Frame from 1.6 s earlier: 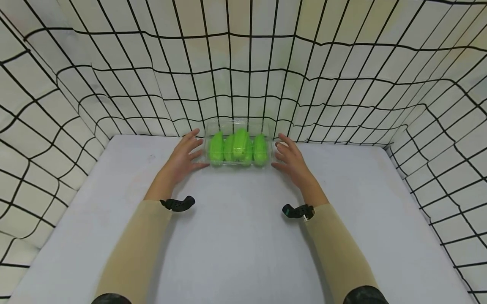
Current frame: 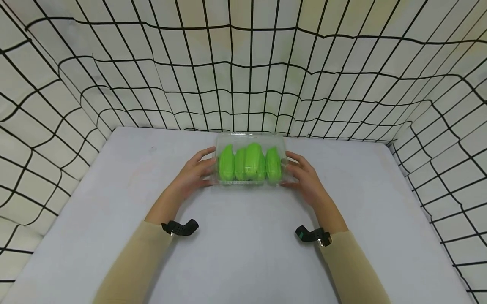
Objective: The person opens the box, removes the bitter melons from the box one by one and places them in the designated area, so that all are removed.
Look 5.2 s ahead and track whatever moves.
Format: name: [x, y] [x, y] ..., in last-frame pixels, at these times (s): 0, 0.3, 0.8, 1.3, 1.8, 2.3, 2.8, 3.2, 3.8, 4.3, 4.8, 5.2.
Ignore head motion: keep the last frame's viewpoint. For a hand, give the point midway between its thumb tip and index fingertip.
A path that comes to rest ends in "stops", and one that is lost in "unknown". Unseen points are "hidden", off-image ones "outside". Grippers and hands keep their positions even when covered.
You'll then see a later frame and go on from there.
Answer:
clear plastic clamshell box: [250, 160] [251, 166] [252, 172] [252, 172] [253, 171] stops
green bitter melon: [253, 160] [254, 165] [256, 171] stops
left hand: [207, 153] [207, 160] [207, 164] [207, 167] [207, 161] [213, 164] stops
right hand: [277, 158] [279, 165] [281, 171] [282, 171] [265, 181] [263, 185] [262, 186] [258, 186] [262, 184] [262, 183] [270, 178] [269, 181]

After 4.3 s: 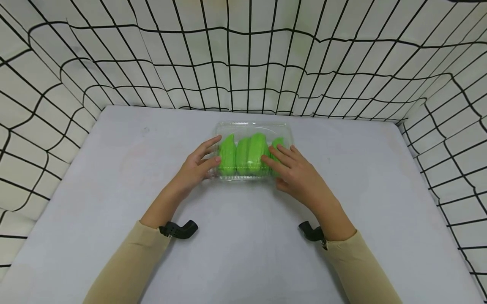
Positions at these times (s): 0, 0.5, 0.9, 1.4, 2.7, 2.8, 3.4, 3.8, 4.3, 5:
right hand: [262, 168] [270, 163] [269, 166] [268, 166] [278, 170] [278, 170] [279, 170] [280, 171] [275, 166] [273, 163]

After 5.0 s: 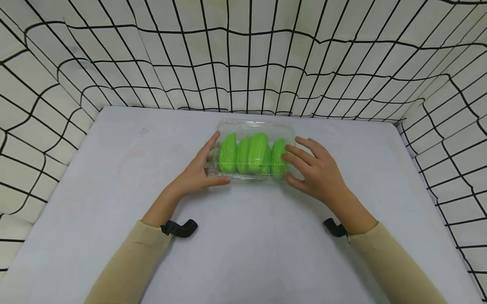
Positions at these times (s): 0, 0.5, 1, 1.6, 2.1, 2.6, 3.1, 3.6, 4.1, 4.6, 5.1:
clear plastic clamshell box: [254, 152] [255, 150] [255, 150] [259, 150] [261, 151] [268, 156] [268, 157] [269, 156] [268, 159] [262, 165] [261, 171]
left hand: [216, 157] [216, 154] [213, 150] [216, 152] [215, 152] [220, 156] [222, 161] [219, 147] [220, 154] [213, 166] [214, 176]
right hand: [273, 164] [257, 161] [254, 161] [257, 162] [259, 158] [280, 141] [302, 128] [317, 119] [314, 120] [298, 126] [292, 134]

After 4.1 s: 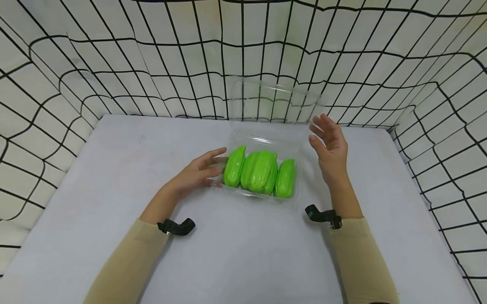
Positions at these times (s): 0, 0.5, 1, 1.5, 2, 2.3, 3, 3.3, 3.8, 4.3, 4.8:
clear plastic clamshell box: [261, 164] [256, 170] [254, 176] [253, 178] [254, 176] stops
green bitter melon: [262, 171] [262, 171] [262, 171] [262, 171] [262, 171] [262, 171] [262, 171] [262, 171] [262, 171] [262, 171] [251, 184]
left hand: [215, 160] [208, 171] [209, 181] stops
right hand: [306, 126] [291, 132] [285, 139] [283, 145] [281, 156] [284, 154] [268, 158] [258, 164] [249, 170] [237, 179] [236, 182]

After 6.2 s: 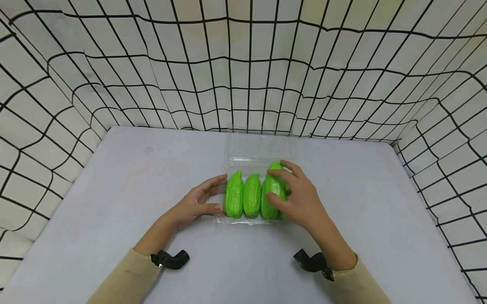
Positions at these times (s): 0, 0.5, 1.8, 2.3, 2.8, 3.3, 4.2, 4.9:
green bitter melon: [275, 185] [285, 176] [306, 166] [308, 159] [315, 151] [322, 149] [315, 149] [314, 147]
right hand: [259, 183] [270, 174] [291, 162] [294, 154] [302, 145] [308, 143] [302, 142] [300, 139]

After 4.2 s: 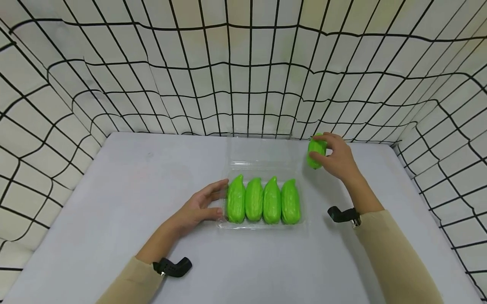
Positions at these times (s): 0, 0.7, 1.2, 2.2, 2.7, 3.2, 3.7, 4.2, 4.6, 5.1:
green bitter melon: [317, 152] [315, 150] [308, 148] [306, 149] [304, 149] [308, 148] stops
right hand: [303, 145] [301, 142] [295, 141] [291, 143] [289, 142] [297, 138] [300, 145] [290, 158] [283, 166] [277, 176]

